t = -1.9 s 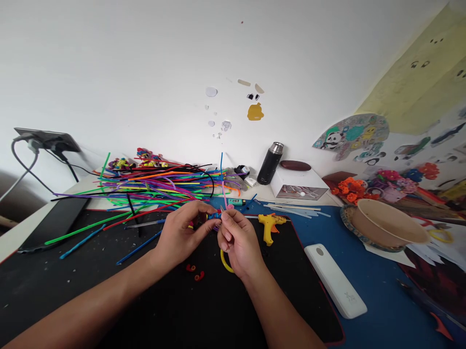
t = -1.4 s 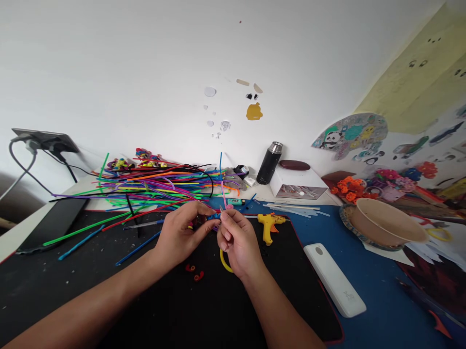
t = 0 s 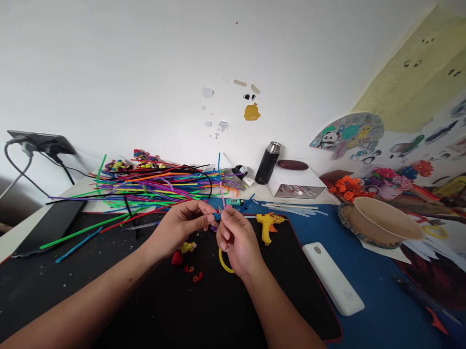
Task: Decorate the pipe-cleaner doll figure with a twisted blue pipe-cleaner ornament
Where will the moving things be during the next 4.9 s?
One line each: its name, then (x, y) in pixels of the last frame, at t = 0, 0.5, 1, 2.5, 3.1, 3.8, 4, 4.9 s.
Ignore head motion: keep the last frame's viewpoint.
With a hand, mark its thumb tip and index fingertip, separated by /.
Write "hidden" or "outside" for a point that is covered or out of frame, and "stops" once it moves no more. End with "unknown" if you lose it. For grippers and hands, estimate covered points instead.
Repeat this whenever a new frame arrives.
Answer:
left hand: (218, 216)/(215, 217) (218, 217)/(214, 217) (216, 215)/(213, 214) (220, 219)/(216, 215) (216, 217)/(214, 217) (218, 216)/(213, 213) (212, 209)/(209, 211) (212, 212)/(211, 213)
right hand: (223, 211)/(223, 216) (223, 212)/(224, 216) (220, 213)/(222, 223) (221, 213)/(224, 220) (220, 214)/(223, 220) (221, 212)/(223, 219) (220, 212)/(217, 219) (230, 206)/(228, 220)

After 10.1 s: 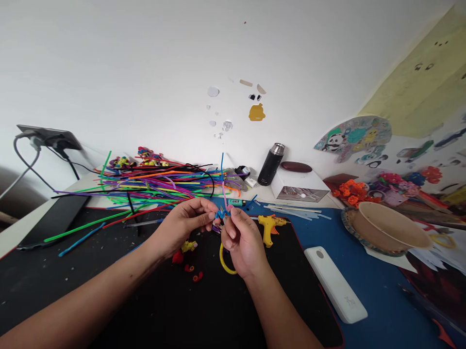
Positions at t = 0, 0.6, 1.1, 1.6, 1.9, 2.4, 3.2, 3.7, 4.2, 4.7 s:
twisted blue pipe-cleaner ornament: (222, 214) (222, 213) (222, 213) (218, 212) (217, 214) (216, 217) (195, 211) (199, 217) (197, 221) (202, 226)
pink, yellow and red pipe-cleaner doll: (186, 246) (186, 246) (186, 246) (186, 246) (186, 246) (186, 246) (186, 246) (186, 246) (186, 246) (183, 228)
left hand: (220, 214)/(216, 212) (219, 213)/(217, 212) (218, 212)/(216, 212) (210, 202)/(208, 201) (204, 198)/(204, 195) (214, 223)/(216, 215) (197, 213)/(196, 212) (198, 214)/(198, 213) (189, 197)/(190, 199) (193, 221)/(189, 223)
right hand: (233, 207)/(232, 220) (232, 207)/(232, 220) (233, 207)/(231, 220) (231, 207)/(233, 224) (229, 208)/(230, 221) (224, 210)/(224, 222) (207, 224)/(204, 226) (201, 222)/(199, 216) (202, 220)/(198, 217) (204, 226)/(202, 226)

